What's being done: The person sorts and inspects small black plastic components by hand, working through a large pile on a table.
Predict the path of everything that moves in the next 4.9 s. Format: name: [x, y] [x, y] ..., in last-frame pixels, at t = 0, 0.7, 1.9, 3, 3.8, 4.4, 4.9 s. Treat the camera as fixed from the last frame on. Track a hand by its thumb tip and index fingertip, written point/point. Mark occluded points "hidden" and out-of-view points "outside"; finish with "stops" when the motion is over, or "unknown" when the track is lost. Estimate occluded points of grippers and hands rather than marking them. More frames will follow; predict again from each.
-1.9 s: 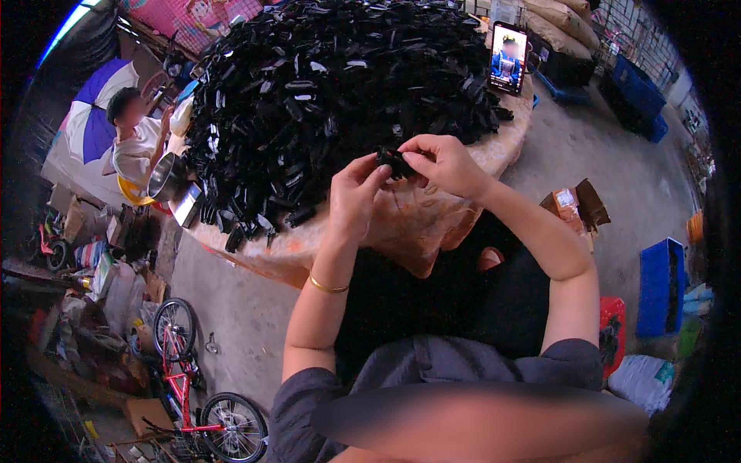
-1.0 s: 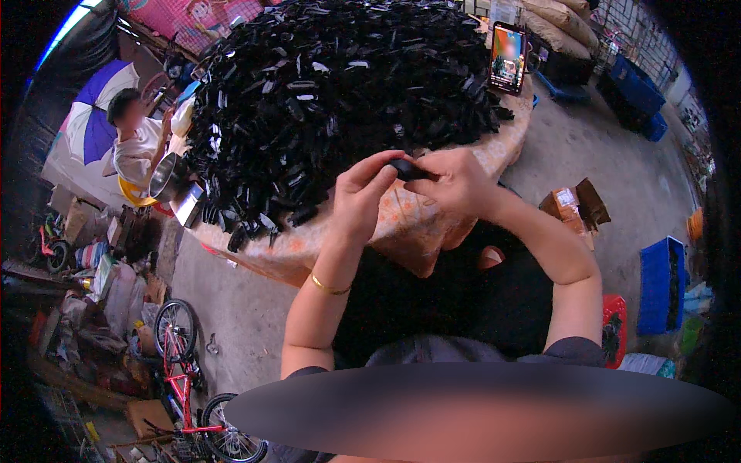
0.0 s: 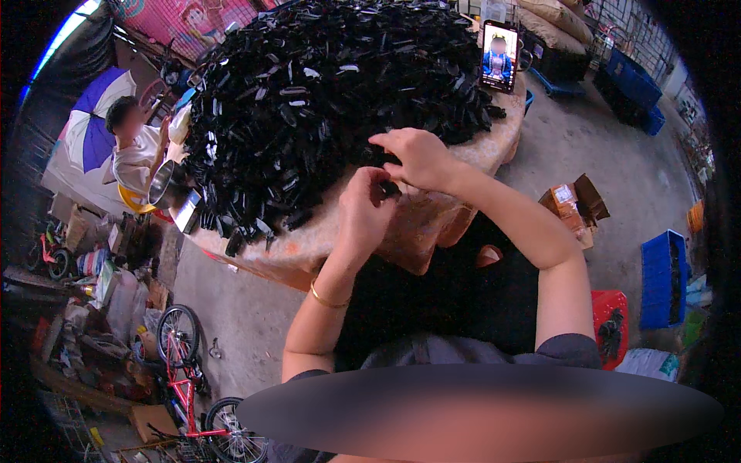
small black plastic component: [389, 189] [385, 164] hidden hidden hidden hidden hidden
small black plastic component: hidden hidden hidden [405, 165] [408, 181] hidden hidden
left hand: [392, 191]/[385, 171] [381, 173]/[373, 152] [411, 197]/[403, 194] [401, 174]/[398, 154] [394, 181]/[400, 162] [408, 172]/[413, 157] [396, 174]/[403, 161]
right hand: [389, 165]/[375, 140] [395, 174]/[392, 157] [396, 190]/[382, 182] [418, 175]/[409, 158] [408, 202]/[404, 179] [413, 138]/[413, 119] [411, 129]/[416, 112]

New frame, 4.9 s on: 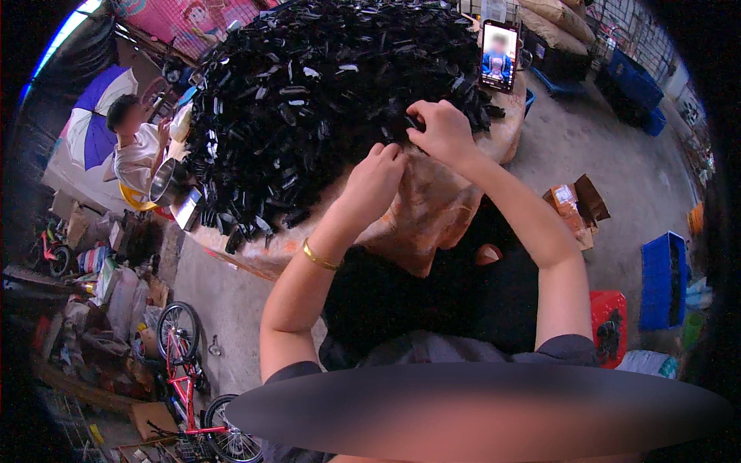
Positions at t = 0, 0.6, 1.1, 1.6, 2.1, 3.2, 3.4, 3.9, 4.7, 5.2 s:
small black plastic component: hidden [383, 157] [388, 165] [394, 176] hidden hidden hidden hidden hidden hidden
small black plastic component: hidden hidden hidden hidden [431, 208] [387, 168] [382, 158] [389, 164] [414, 192] hidden
left hand: [394, 173]/[401, 160] [380, 162]/[383, 151] [386, 169]/[383, 152] [382, 174]/[390, 158] [439, 218]/[435, 197] [381, 178]/[378, 161] [383, 162]/[374, 150] [386, 165]/[379, 145] [402, 179]/[408, 164] [407, 199]/[408, 182]
right hand: [409, 128]/[414, 111] [394, 171]/[387, 150] [395, 177]/[392, 157] [392, 195]/[389, 168] [403, 99]/[395, 92] [409, 159]/[404, 147] [402, 171]/[396, 158] [398, 176]/[392, 151] [424, 204]/[433, 190] [402, 115]/[400, 106]

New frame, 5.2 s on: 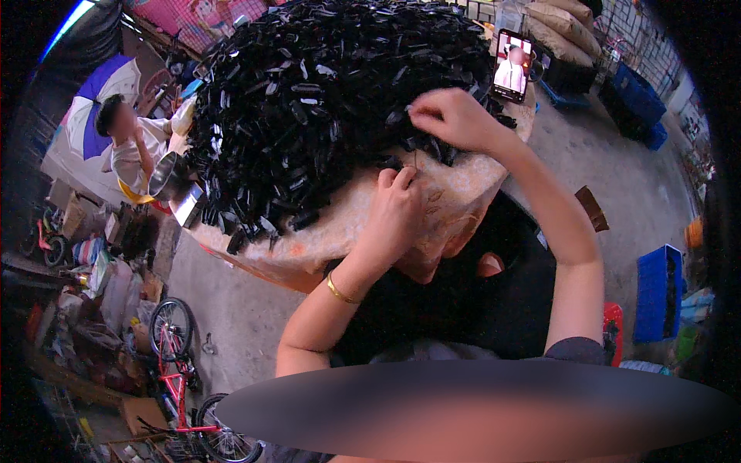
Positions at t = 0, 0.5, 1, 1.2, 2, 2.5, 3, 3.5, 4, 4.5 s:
small black plastic component: hidden [414, 193] [407, 189] [399, 186] [390, 171] [409, 173] [407, 168] [408, 171] [418, 188] [425, 184]
left hand: [418, 206]/[420, 189] [410, 208]/[413, 180] [407, 197]/[404, 175] [402, 195]/[397, 179] [389, 176]/[382, 162] [402, 173]/[399, 155] [398, 171]/[397, 155] [392, 169]/[394, 150] [399, 187]/[408, 166] [412, 182]/[418, 162]
right hand: [418, 121]/[416, 112] [304, 100]/[306, 83] [382, 156]/[372, 137] [398, 165]/[390, 149] [419, 165]/[408, 154] [427, 146]/[417, 137] [423, 156]/[412, 160] [411, 179]/[414, 160] [416, 203]/[411, 178] [419, 204]/[416, 172]

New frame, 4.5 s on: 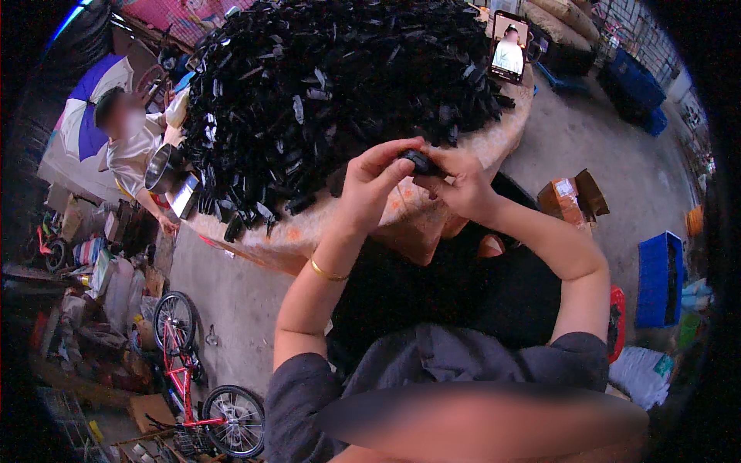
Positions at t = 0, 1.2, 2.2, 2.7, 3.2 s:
left hand: [408, 161]/[414, 142] [462, 208]/[461, 191] [381, 164]/[384, 148] [378, 151]/[369, 134] [390, 149]/[390, 137]
right hand: [417, 184]/[413, 152] [431, 120]/[434, 112] [420, 143]/[403, 124] [410, 143]/[397, 126] [404, 133]/[400, 113]

